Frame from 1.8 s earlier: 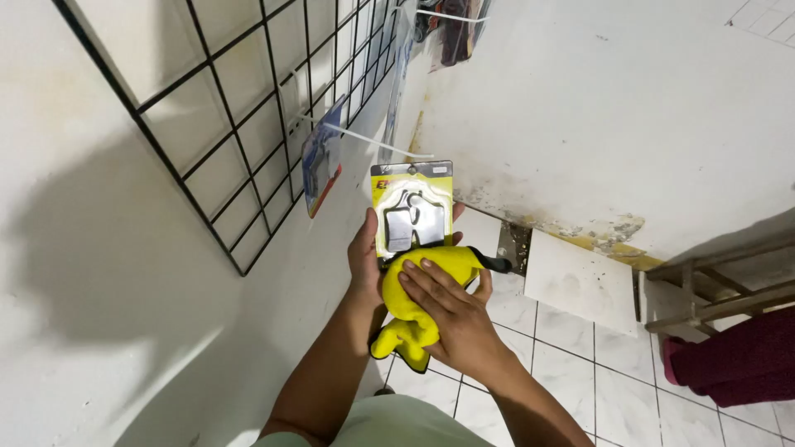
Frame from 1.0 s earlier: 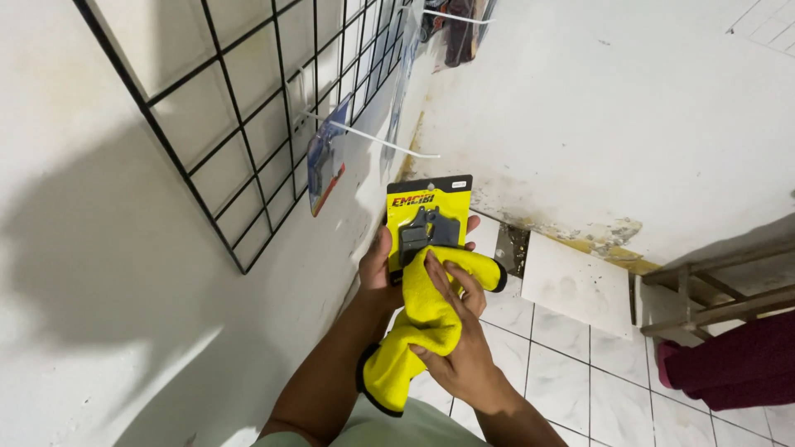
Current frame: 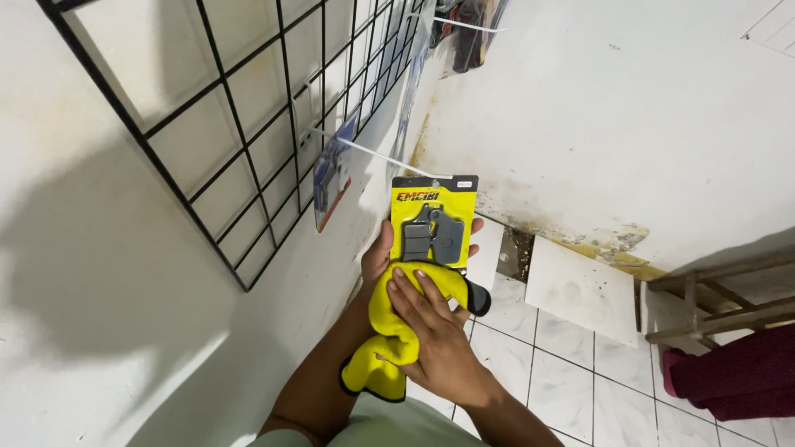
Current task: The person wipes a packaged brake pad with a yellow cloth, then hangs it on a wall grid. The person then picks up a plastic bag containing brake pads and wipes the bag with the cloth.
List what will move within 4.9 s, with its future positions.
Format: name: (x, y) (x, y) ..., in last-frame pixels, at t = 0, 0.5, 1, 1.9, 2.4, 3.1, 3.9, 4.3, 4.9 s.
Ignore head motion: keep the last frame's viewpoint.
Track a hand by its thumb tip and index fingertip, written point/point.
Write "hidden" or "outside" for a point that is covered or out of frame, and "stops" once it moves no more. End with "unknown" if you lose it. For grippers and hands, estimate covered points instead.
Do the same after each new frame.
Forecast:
yellow brake pad package: (432, 227) (432, 226) (416, 217) (423, 224) (430, 227) (436, 225) (422, 228) (435, 245) (444, 230)
yellow cloth with black trim: (404, 323) (404, 315) (405, 313) (436, 306) (419, 312) (417, 325) (421, 326) (427, 348) (433, 326)
left hand: (387, 224)/(442, 201) (386, 216)/(441, 191) (368, 214)/(428, 188) (378, 221)/(431, 191) (387, 230)/(437, 199) (391, 223)/(446, 200) (373, 228)/(432, 199) (388, 249)/(443, 212) (402, 221)/(456, 193)
right hand: (383, 351)/(390, 289) (390, 343)/(391, 282) (396, 345)/(395, 280) (423, 335)/(432, 280) (403, 342)/(408, 284) (396, 353)/(402, 292) (409, 354)/(411, 297) (427, 361)/(436, 300) (450, 348)/(442, 298)

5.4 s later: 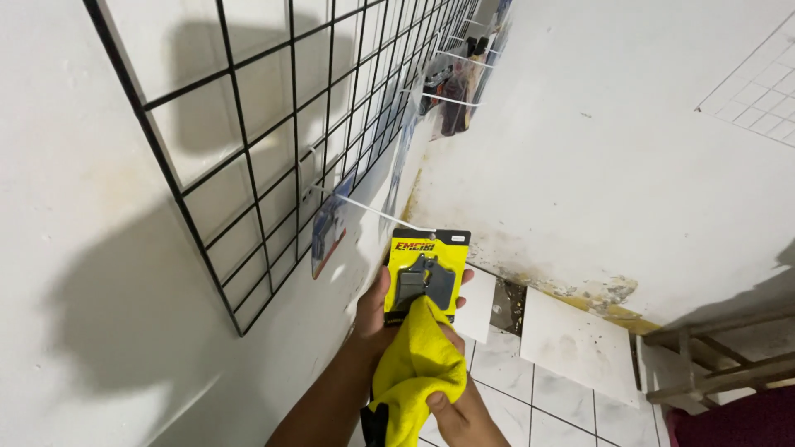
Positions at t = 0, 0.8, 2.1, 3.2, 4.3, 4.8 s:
yellow brake pad package: (425, 276) (415, 273) (426, 286) (430, 298) (430, 300) (437, 312)
yellow cloth with black trim: (419, 369) (428, 366) (421, 375) (453, 369) (442, 372) (455, 359)
left hand: (384, 270)/(435, 245) (378, 267)/(425, 243) (385, 281)/(436, 258) (388, 290)/(431, 269) (386, 291)/(431, 275) (395, 302)/(438, 299)
right hand: (428, 391)/(426, 334) (422, 388)/(430, 325) (408, 398)/(406, 346) (447, 374)/(460, 332) (437, 376)/(459, 326) (441, 368)/(457, 306)

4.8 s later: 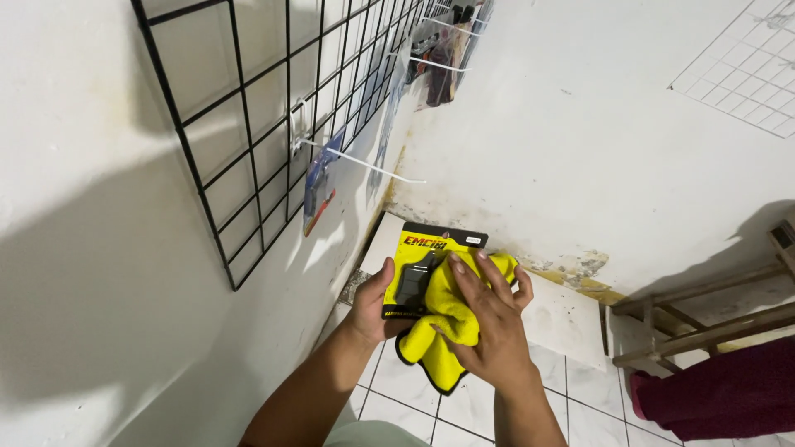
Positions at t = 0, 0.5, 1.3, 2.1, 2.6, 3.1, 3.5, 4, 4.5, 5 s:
yellow brake pad package: (432, 273) (442, 278) (439, 279) (446, 281) (425, 270) (444, 280) (441, 281) hidden hidden hidden
yellow cloth with black trim: (450, 317) (454, 319) (450, 321) (441, 314) (447, 314) (439, 312) (441, 315) (437, 303) (429, 311) (424, 306)
left hand: (391, 263)/(434, 261) (399, 266)/(439, 272) (398, 268)/(442, 270) (400, 270)/(439, 279) (382, 256)/(433, 254) (401, 265)/(437, 275) (398, 268)/(438, 274) (402, 269)/(436, 276) (373, 272)/(398, 270) (397, 264)/(424, 253)
right hand: (436, 326)/(453, 265) (438, 324)/(459, 264) (442, 319)/(456, 274) (415, 335)/(420, 277) (434, 328)/(453, 267) (420, 328)/(418, 276) (421, 324)/(429, 273) (415, 309)/(431, 248) (404, 323)/(421, 263) (397, 320)/(420, 258)

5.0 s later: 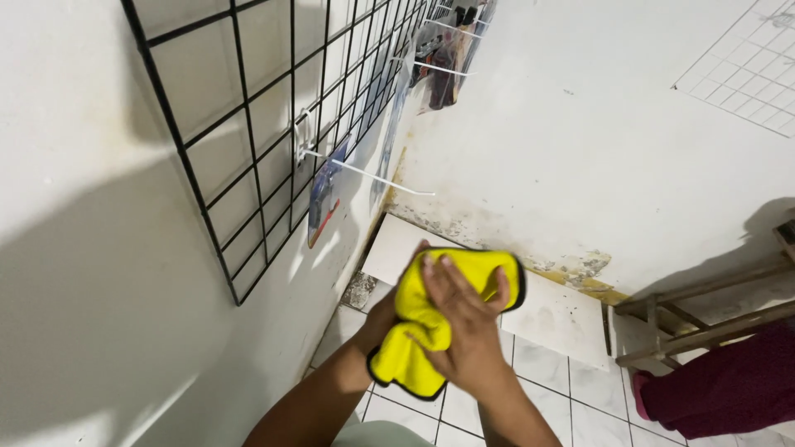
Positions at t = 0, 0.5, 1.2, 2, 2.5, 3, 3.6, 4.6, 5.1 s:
yellow brake pad package: hidden (445, 289) (435, 286) (425, 280) (418, 280) (412, 266) (420, 268) (440, 277) (420, 268)
yellow cloth with black trim: (431, 317) (423, 315) (441, 308) (441, 307) (437, 317) (429, 338) (426, 339) (412, 343) (403, 347)
left hand: (402, 270)/(429, 258) (411, 278)/(435, 255) (392, 276)/(423, 244) (380, 268)/(407, 233) (375, 267)/(395, 232) (367, 257)/(401, 240) (371, 267)/(398, 255) (365, 281)/(415, 232) (341, 261)/(426, 252)
right hand: (403, 331)/(427, 268) (401, 337)/(408, 280) (427, 315)/(448, 254) (430, 314)/(456, 256) (424, 326)/(449, 271) (421, 356)/(438, 300) (403, 385)/(400, 328) (376, 382)/(413, 290) (401, 382)/(384, 326)

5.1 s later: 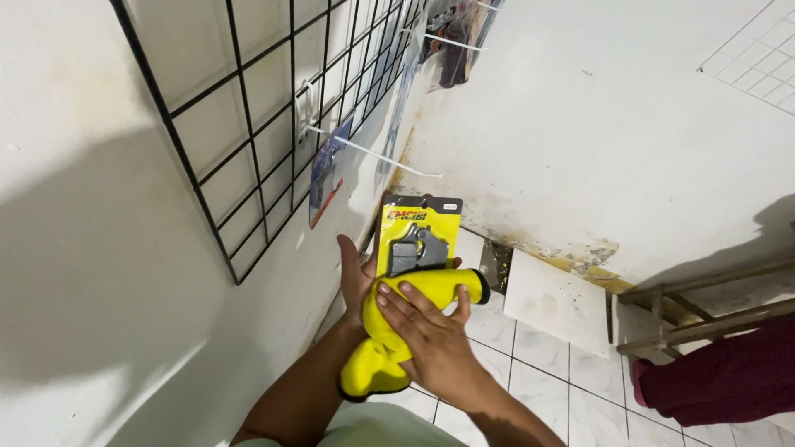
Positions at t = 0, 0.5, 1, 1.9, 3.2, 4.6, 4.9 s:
yellow brake pad package: (417, 245) (430, 251) (428, 255) (406, 259) (398, 237) (422, 247) (424, 246)
yellow cloth with black trim: (397, 323) (412, 317) (410, 325) (425, 331) (404, 310) (422, 307) (419, 303)
left hand: (338, 235)/(423, 228) (356, 238)/(374, 281) (340, 243)/(395, 245) (369, 257)/(396, 240) (364, 237)/(395, 225) (398, 274)/(394, 235) (402, 272)/(403, 231)
right hand: (395, 357)/(379, 301) (386, 356)/(382, 302) (394, 364)/(383, 311) (409, 359)/(407, 322) (403, 316)/(423, 266) (426, 281)/(441, 260) (424, 273)/(433, 263)

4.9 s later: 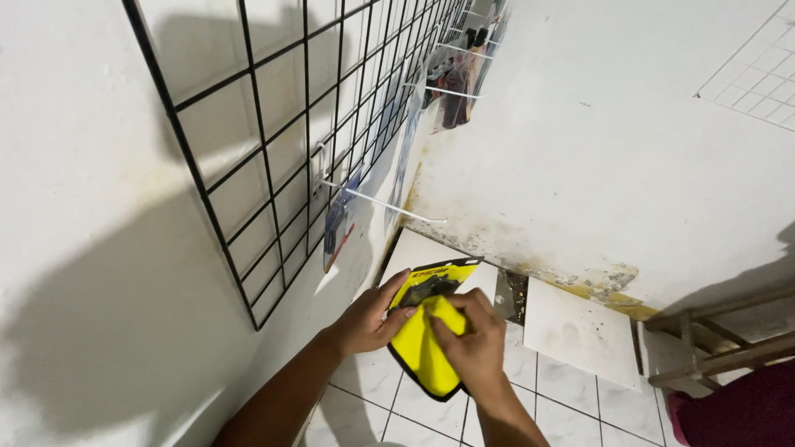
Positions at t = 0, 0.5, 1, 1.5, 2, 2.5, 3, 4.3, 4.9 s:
yellow brake pad package: (431, 286) (445, 299) (451, 293) (438, 284) (440, 281) (431, 278) (429, 279) (435, 288) (435, 290)
yellow cloth with black trim: (430, 345) (443, 350) (461, 356) (452, 353) (481, 361) (505, 321) (461, 336) (477, 301) (486, 292)
left hand: (410, 313)/(409, 272) (419, 318)/(427, 301) (410, 328)/(422, 260) (411, 313)/(410, 251) (407, 305)/(410, 262) (405, 308)/(395, 248) (404, 313)/(394, 257) (411, 325)/(406, 265) (407, 320)/(404, 261)
right hand: (432, 314)/(441, 303) (441, 319)/(461, 312) (459, 325)/(477, 314) (459, 316)/(466, 305) (481, 329)/(475, 318) (520, 290)/(534, 274) (469, 314)/(467, 289) (456, 321)/(441, 291) (446, 304)/(444, 303)

